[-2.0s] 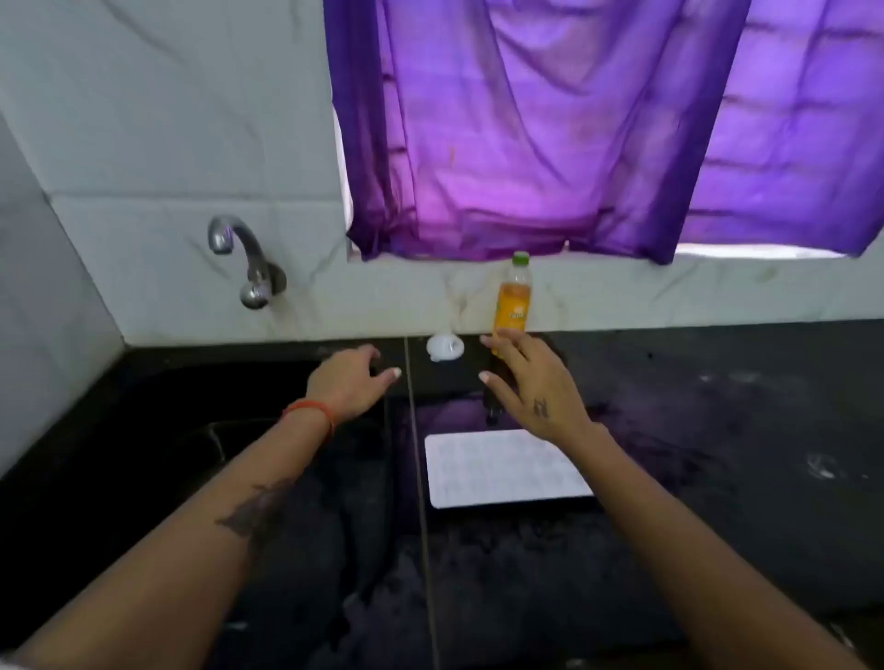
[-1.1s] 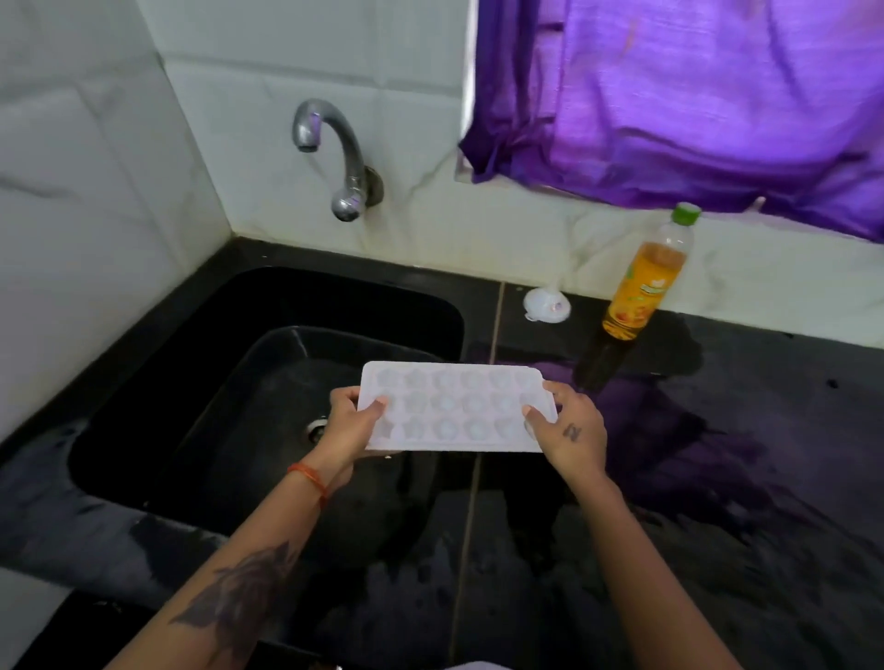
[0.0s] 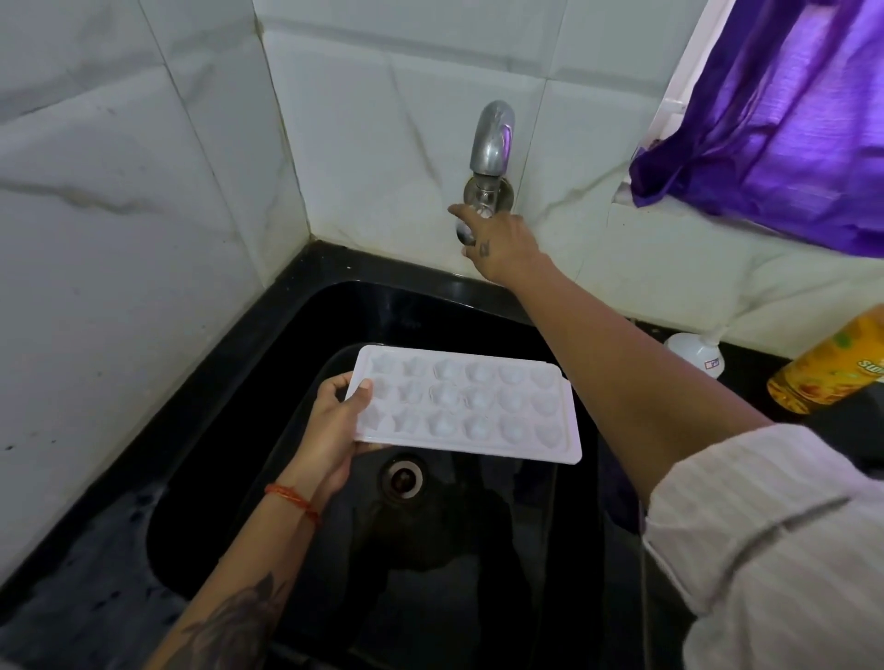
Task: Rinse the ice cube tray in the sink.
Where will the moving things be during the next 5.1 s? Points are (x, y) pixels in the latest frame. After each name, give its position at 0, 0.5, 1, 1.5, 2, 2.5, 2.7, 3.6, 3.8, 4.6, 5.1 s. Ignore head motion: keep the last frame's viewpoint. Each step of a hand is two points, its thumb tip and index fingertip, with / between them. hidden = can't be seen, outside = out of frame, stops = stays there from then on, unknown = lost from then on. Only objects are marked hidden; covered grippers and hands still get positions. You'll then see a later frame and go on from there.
white ice cube tray: (463, 403) (488, 404) (537, 359) (444, 357) (530, 382) (406, 361) (392, 348) (477, 341) (418, 343) (533, 363) (396, 338)
left hand: (366, 380)/(365, 377) (392, 362)/(391, 354) (430, 337)/(454, 320) (323, 318)/(366, 353) (448, 354)/(462, 328) (321, 374)/(329, 354) (322, 390)/(330, 372) (364, 294)/(401, 302) (294, 286)/(335, 299) (446, 334)/(454, 318) (307, 321)/(313, 302)
right hand: (468, 245)/(458, 208) (569, 376)/(563, 381) (621, 331)/(614, 336) (518, 339)/(512, 317) (624, 403)/(627, 374) (478, 336)/(492, 305) (444, 302)/(457, 270) (565, 348)/(575, 326) (546, 328)/(517, 335) (607, 404)/(631, 364) (477, 364)/(499, 325)

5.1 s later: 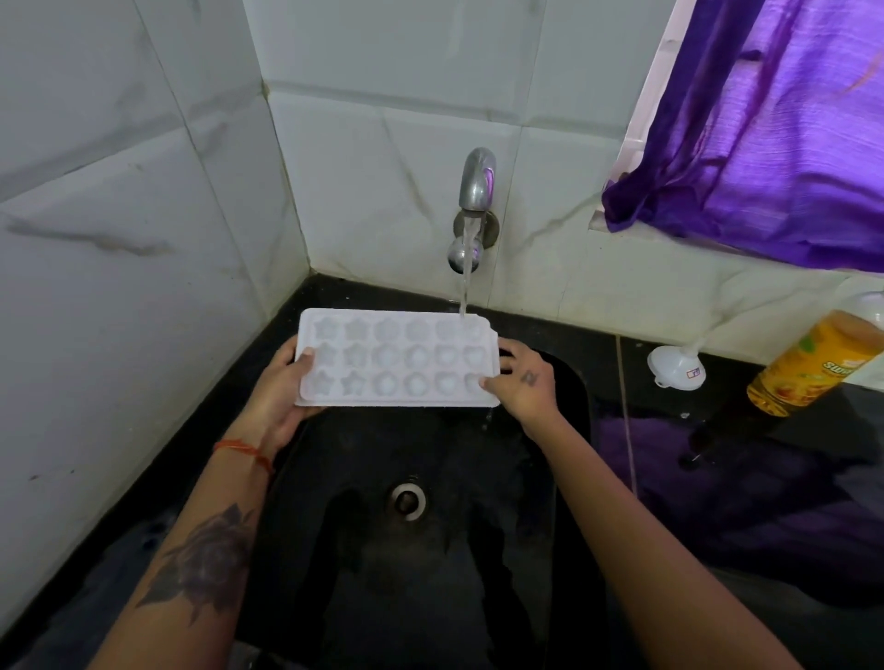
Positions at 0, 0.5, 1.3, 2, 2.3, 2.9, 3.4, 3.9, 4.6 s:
white ice cube tray: (398, 359) (429, 331) (445, 355) (475, 383) (466, 383) (468, 402) (473, 376) (451, 420) (439, 453)
left hand: (312, 348)/(317, 330) (366, 367)/(366, 355) (378, 349)/(369, 327) (403, 373)/(404, 363) (389, 379)/(391, 368) (400, 437)/(415, 447) (373, 409)/(374, 373) (367, 433)/(359, 386) (366, 464)/(353, 420)
right hand: (474, 381)/(493, 345) (497, 307)/(497, 266) (536, 369)/(531, 351) (450, 260)/(466, 246) (478, 282)/(503, 254) (524, 389)/(514, 364) (562, 379)/(543, 344) (563, 431)/(535, 392) (524, 484)/(512, 448)

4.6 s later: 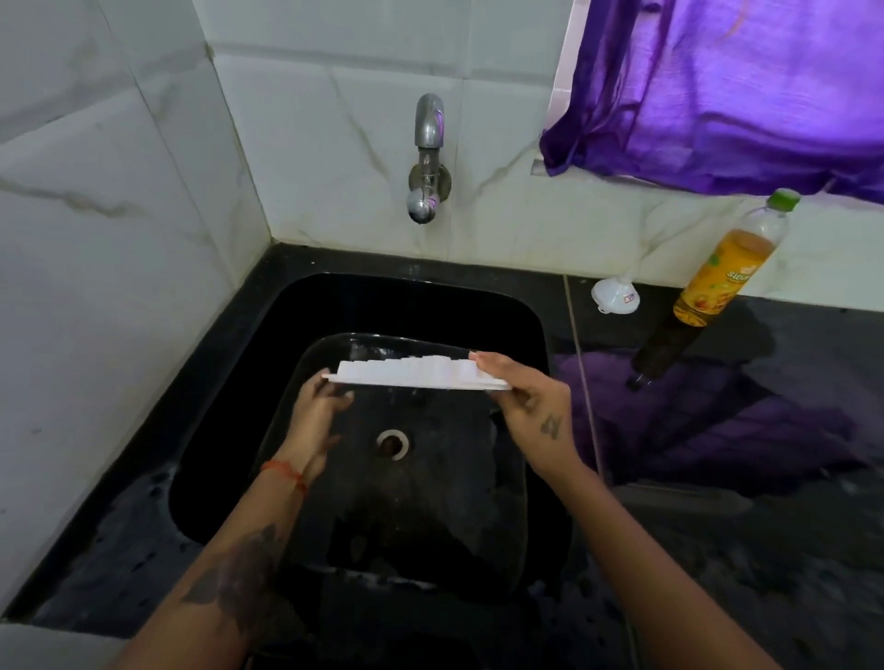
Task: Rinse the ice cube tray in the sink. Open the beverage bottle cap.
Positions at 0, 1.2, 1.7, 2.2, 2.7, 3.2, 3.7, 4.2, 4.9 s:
white ice cube tray: (417, 373) (698, 419) (723, 473) stops
orange beverage bottle: (729, 267) (729, 267) (729, 267) (729, 267) (727, 267) (741, 284) (796, 358) (799, 363) (805, 356)
green bottle cap: (783, 200) (783, 200) (783, 200) (783, 200) (774, 203) (796, 217) (871, 291) outside outside
left hand: (352, 398)/(334, 364) (601, 434)/(575, 397) (638, 471)/(615, 429) (643, 383)/(628, 365) (675, 374)/(661, 341) (673, 375)/(662, 351) (769, 383)/(757, 332) (862, 378)/(799, 303) (852, 370)/(814, 305)
right hand: (493, 383)/(479, 351) (790, 433)/(807, 422) (807, 500)/(812, 501) (815, 409)/(823, 409) (706, 264)/(762, 244) (723, 281)/(761, 270) (772, 358)/(817, 334) (882, 273)/outside (879, 292)/(849, 270)

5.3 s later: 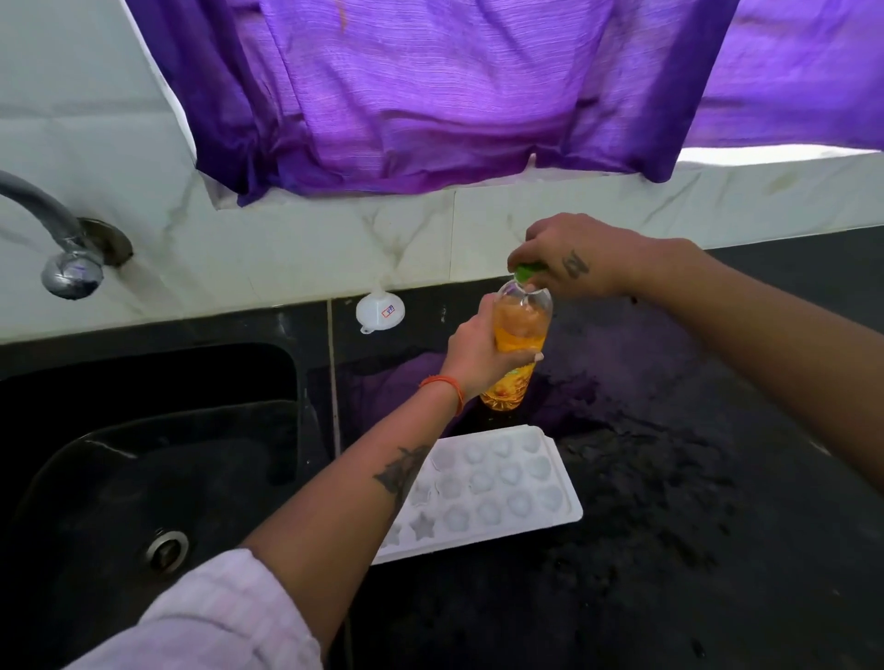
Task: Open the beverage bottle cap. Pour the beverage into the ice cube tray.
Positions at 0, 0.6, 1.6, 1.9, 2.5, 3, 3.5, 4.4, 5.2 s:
green bottle cap: (528, 271) (537, 268) (533, 268) (536, 266) (537, 269) (605, 260) (592, 334) (577, 426) (577, 426)
small white funnel: (380, 309) (380, 309) (380, 309) (380, 309) (380, 309) (380, 309) (380, 309) (393, 312) (358, 366)
left hand: (542, 352)/(506, 290) (544, 353)/(505, 293) (547, 354)/(504, 296) (546, 353)/(502, 295) (545, 353)/(502, 293) (546, 359)/(503, 298) (481, 393)/(458, 364) (384, 298)/(386, 288) (389, 395)/(348, 333)
right hand: (517, 275)/(502, 257) (509, 277)/(517, 249) (513, 275)/(515, 267) (512, 283)/(510, 253) (518, 290)/(490, 253) (581, 284)/(584, 252) (562, 413)/(571, 390) (472, 345)/(552, 276) (481, 357)/(529, 309)

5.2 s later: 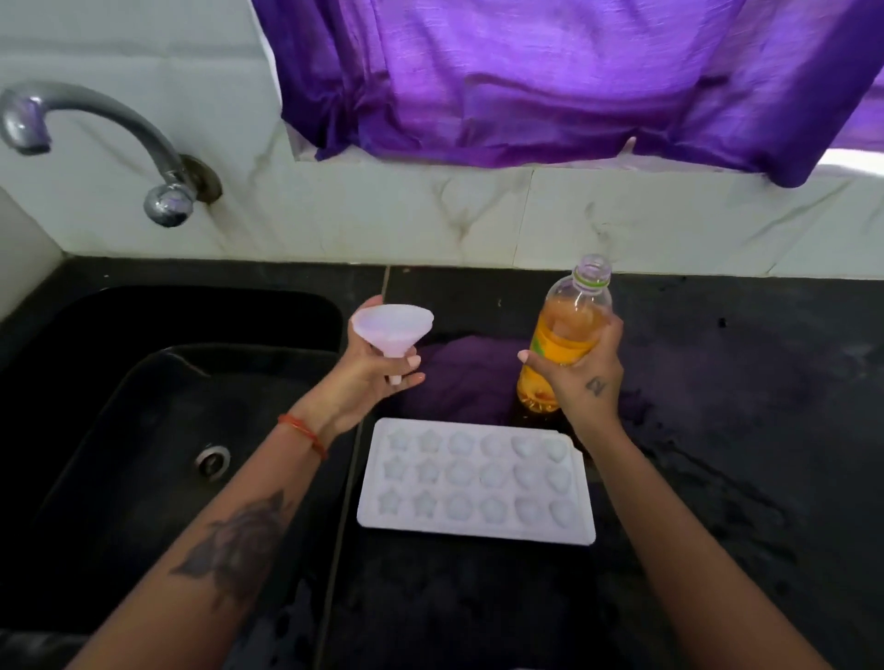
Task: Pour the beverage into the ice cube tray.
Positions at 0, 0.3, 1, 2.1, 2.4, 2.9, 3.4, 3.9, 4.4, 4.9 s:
orange beverage bottle: (564, 338) (563, 333) (555, 331) (513, 364) (511, 363) (509, 365) (516, 367) (547, 376) (550, 376) (557, 383)
small white funnel: (392, 332) (387, 381) (390, 413) (392, 420) (393, 419) (390, 419) (402, 412) (427, 421) (434, 422) (445, 420)
left hand: (415, 367)/(390, 298) (406, 379)/(375, 345) (407, 440)/(368, 368) (399, 452)/(380, 374) (401, 450)/(383, 373) (399, 448)/(380, 372) (408, 440)/(389, 365) (431, 451)/(414, 374) (434, 450)/(421, 373) (444, 446)/(428, 371)
right hand: (520, 348)/(586, 308) (524, 349)/(587, 311) (519, 362)/(565, 314) (510, 394)/(498, 336) (511, 388)/(496, 334) (506, 393)/(490, 334) (516, 405)/(508, 338) (549, 402)/(532, 343) (555, 404)/(537, 343) (558, 421)/(552, 351)

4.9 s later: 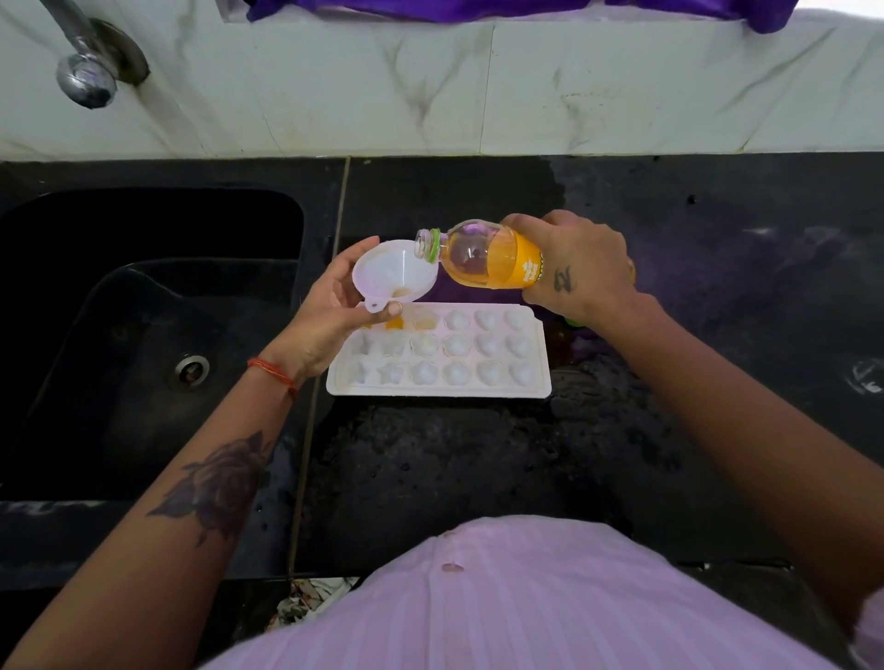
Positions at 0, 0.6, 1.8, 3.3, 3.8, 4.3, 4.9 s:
orange beverage bottle: (518, 258) (545, 263) (553, 265) (579, 276) (583, 276) (607, 279) (619, 283)
small white funnel: (395, 275) (417, 277) (430, 275) (453, 282) (458, 277) (483, 278) (487, 281)
left hand: (402, 313)/(384, 245) (424, 316)/(408, 248) (435, 318)/(421, 245) (454, 324)/(443, 259) (462, 317)/(448, 247) (484, 315)/(474, 249) (484, 322)/(478, 256)
right hand: (515, 288)/(508, 216) (540, 283)/(528, 219) (547, 295)/(542, 225) (576, 299)/(566, 231) (574, 308)/(573, 237) (588, 308)/(599, 233) (600, 303)/(603, 240)

